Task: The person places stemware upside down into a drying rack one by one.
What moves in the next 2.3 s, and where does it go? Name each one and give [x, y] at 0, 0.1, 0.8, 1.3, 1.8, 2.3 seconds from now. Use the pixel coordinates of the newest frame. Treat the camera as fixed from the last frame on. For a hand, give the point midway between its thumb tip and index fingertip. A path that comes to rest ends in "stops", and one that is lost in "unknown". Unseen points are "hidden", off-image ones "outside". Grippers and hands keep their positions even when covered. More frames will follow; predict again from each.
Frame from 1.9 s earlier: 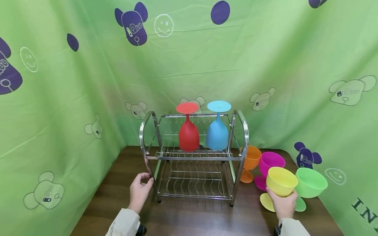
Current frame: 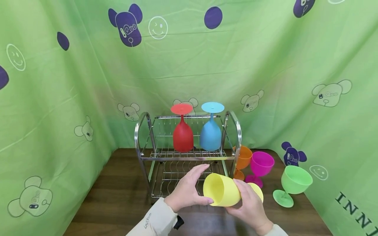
yellow plastic goblet: [229, 191] [227, 191] [220, 190] [221, 179] [226, 177] hidden
left hand: [221, 183] [222, 184] [220, 190] [213, 182] [213, 181] unknown
right hand: [240, 192] [238, 192] [228, 187] [239, 187] [240, 178] unknown

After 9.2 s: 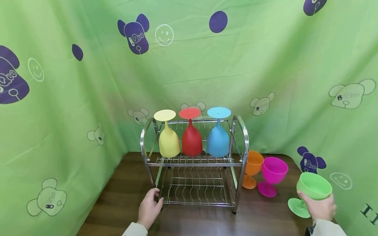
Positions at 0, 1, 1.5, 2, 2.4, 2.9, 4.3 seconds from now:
green plastic goblet: [311, 192] [304, 192] [286, 202] [259, 204] [245, 205] [229, 205] [227, 198]
left hand: [171, 195] [198, 198] [215, 197] [232, 197] [234, 205] [230, 208] [217, 207]
right hand: [325, 192] [318, 193] [300, 203] [271, 206] [254, 205] [240, 205] [238, 197]

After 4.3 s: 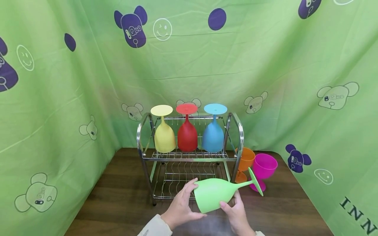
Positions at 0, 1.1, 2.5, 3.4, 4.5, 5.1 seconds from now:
green plastic goblet: [223, 192] [211, 181] [209, 173] stops
left hand: [212, 201] [156, 176] [158, 171] [157, 173] stops
right hand: [232, 191] [221, 185] [222, 172] [240, 197] [278, 172] [274, 167]

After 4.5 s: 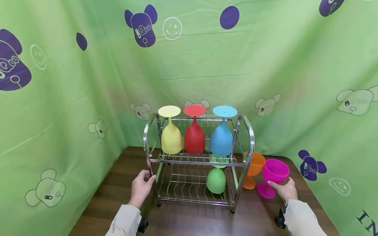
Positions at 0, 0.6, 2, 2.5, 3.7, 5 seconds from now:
magenta plastic goblet: [274, 175] [274, 175] [267, 190] [267, 193] [223, 203] [215, 197]
left hand: [163, 176] [164, 176] [163, 176] [161, 180] [220, 199] [213, 194]
right hand: [289, 179] [285, 174] [278, 190] [276, 192] [230, 203] [234, 204]

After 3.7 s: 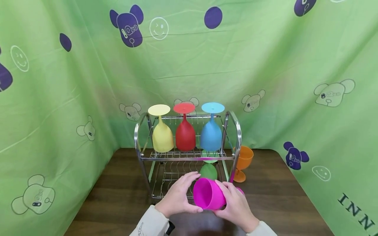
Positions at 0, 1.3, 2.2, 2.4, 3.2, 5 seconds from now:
magenta plastic goblet: [214, 195] [206, 190] [218, 189] [219, 188] [215, 185] [200, 184]
left hand: [212, 192] [205, 188] [207, 190] [209, 191] [207, 191] [173, 179]

